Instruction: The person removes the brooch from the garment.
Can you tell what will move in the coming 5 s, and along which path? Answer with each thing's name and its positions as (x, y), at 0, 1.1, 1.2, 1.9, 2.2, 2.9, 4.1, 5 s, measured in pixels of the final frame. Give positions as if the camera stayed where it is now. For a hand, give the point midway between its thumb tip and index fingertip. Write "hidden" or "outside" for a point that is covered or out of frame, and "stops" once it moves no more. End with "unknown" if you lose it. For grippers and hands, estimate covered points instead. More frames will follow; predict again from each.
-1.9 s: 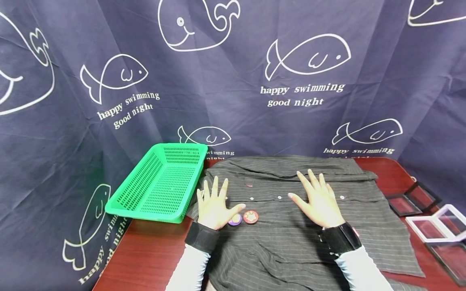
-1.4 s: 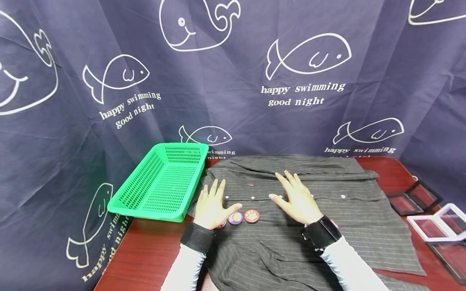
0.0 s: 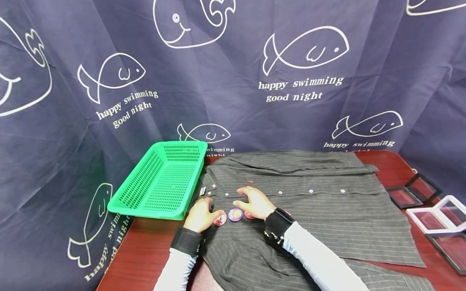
left hand: (221, 211) (220, 218) stops
right hand: (240, 198) (231, 211) (230, 212) (228, 216) stops

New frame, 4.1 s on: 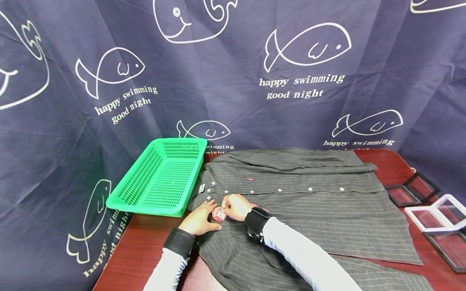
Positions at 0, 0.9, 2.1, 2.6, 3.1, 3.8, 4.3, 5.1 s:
right hand: (230, 211) (227, 212) (228, 219) (228, 220) (229, 221) (229, 221) (229, 222) (226, 225)

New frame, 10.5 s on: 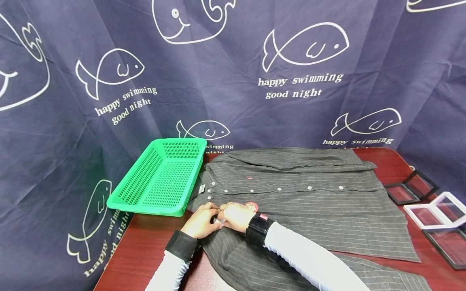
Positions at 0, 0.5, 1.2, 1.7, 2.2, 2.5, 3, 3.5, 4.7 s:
right hand: (225, 225) (229, 223) (228, 221) (229, 219) (228, 218) (228, 217) stops

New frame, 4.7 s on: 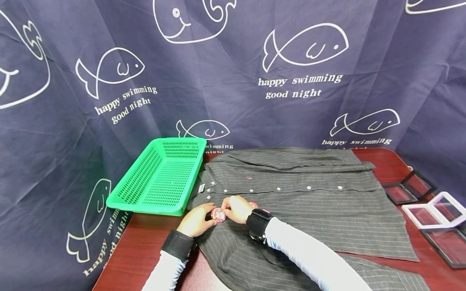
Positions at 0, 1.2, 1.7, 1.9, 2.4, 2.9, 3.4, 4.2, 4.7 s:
round red and pink brooch with white back: (218, 215) (223, 220) (235, 205) (243, 201) (264, 184) (279, 180) (283, 179) (279, 178) (275, 178)
left hand: (220, 216) (218, 218) (218, 218) (218, 218) (218, 218) (218, 218) (219, 217) (245, 192) (259, 184)
right hand: (229, 213) (234, 216) (247, 205) (254, 201) (274, 185) (290, 180) (294, 180) (291, 179) (287, 179)

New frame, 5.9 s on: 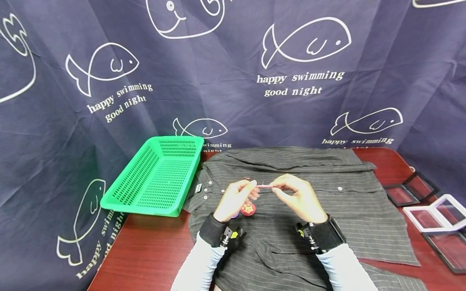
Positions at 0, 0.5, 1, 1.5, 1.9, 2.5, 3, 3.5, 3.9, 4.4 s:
right hand: (276, 189) (276, 190) (273, 192) (275, 185) (275, 178) (271, 185) (270, 187) stops

